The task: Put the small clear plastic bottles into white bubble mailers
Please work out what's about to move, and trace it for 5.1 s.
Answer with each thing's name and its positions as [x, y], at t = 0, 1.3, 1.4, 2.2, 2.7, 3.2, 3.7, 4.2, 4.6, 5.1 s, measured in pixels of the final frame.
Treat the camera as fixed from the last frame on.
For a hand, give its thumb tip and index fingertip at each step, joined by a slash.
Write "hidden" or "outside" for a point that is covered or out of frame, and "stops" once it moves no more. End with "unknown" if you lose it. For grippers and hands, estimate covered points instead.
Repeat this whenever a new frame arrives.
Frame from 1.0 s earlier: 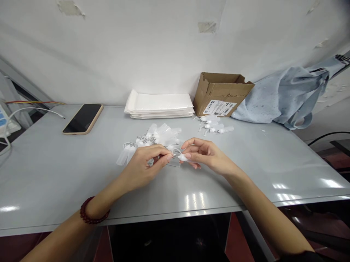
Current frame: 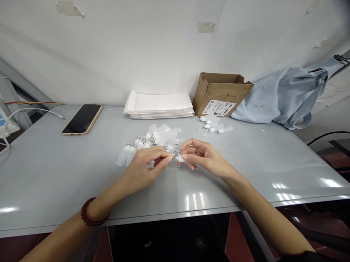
small clear bottle with white cap and keychain: [183, 159] [182, 156] [182, 156] [180, 157] [180, 158] [180, 157] [180, 156] [180, 156] [167, 143] hidden
left hand: [171, 158]/[173, 164] [167, 154]/[167, 160] [167, 155]/[167, 161] [167, 156]/[167, 164] [167, 156]/[167, 165] [167, 156]/[167, 165] [166, 154]/[167, 164] [166, 154]/[166, 164] [147, 138]/[148, 148] [138, 136]/[139, 144]
right hand: [183, 157]/[181, 153] [184, 152]/[180, 160] [184, 153]/[179, 159] [181, 157]/[177, 157] [180, 158]/[177, 158] [180, 159]/[178, 158] [180, 157]/[178, 156] [179, 157]/[177, 154] [195, 140]/[191, 137] [225, 136]/[219, 132]

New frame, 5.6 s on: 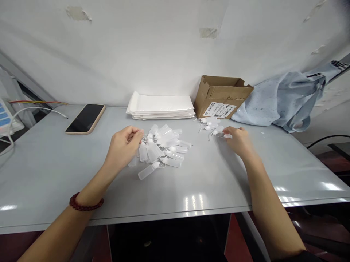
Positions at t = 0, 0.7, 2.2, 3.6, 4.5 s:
small clear bottle with white cap and keychain: [227, 135] [208, 143] [185, 150] [183, 157] [183, 160]
left hand: [143, 131]/[142, 139] [154, 139]/[155, 144] [169, 151]/[173, 154] [172, 154]/[175, 159] [172, 158]/[174, 164]
right hand: [230, 139]/[221, 133] [207, 135]/[211, 133] [184, 149]/[179, 154] [179, 157]/[174, 161] [177, 160]/[171, 162]

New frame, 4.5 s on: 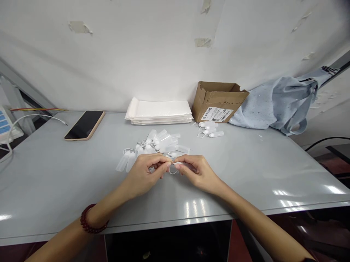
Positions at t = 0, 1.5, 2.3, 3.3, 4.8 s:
small clear bottle with white cap and keychain: [180, 165] [180, 165] [180, 165] [176, 160] hidden
small clear bottle with white cap and keychain: [217, 134] [217, 134] [217, 134] [217, 134] [196, 148]
left hand: [170, 163]/[173, 170] [171, 162]/[172, 169] [172, 162]/[172, 171] [166, 155]/[166, 162] [159, 146]/[161, 144]
right hand: [176, 166]/[170, 167] [174, 166]/[169, 167] [174, 166]/[170, 169] [177, 161]/[174, 161] [194, 148]/[189, 147]

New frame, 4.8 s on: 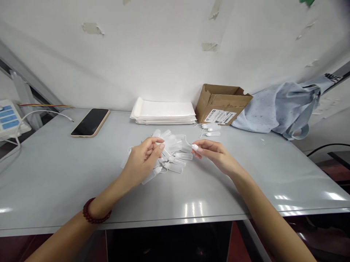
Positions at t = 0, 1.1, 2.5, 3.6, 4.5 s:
small clear bottle with white cap and keychain: [199, 148] [191, 163] [191, 165] [189, 168] [189, 165]
left hand: [164, 145]/[165, 144] [174, 162]/[175, 167] [175, 164]/[176, 170] [174, 167]/[176, 175] [173, 162]/[176, 166]
right hand: [198, 148]/[192, 148] [190, 163]/[183, 161] [190, 164]/[183, 164] [187, 168]/[180, 167] [188, 164]/[180, 165]

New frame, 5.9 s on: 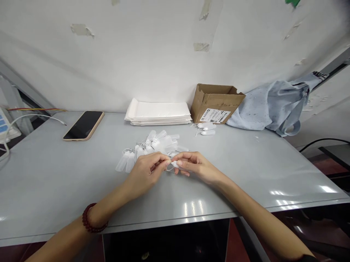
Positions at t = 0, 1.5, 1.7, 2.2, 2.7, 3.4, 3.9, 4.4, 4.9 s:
small clear bottle with white cap and keychain: [208, 132] [206, 134] [205, 135] [191, 147] [183, 158] [185, 158] [184, 161] stops
left hand: [169, 161]/[170, 168] [171, 183]/[173, 182] [170, 180]/[173, 177] [166, 162]/[170, 156] [165, 158]/[169, 157] [168, 162]/[172, 163] [169, 163]/[173, 164] [169, 163]/[173, 164] [168, 165]/[171, 167]
right hand: [177, 163]/[170, 164] [210, 139]/[203, 131] [210, 139]/[204, 133] [191, 147]/[186, 146] [184, 157]/[178, 158] [184, 156]/[180, 159] [183, 158]/[179, 162] [182, 159]/[178, 163] [180, 161]/[177, 165]

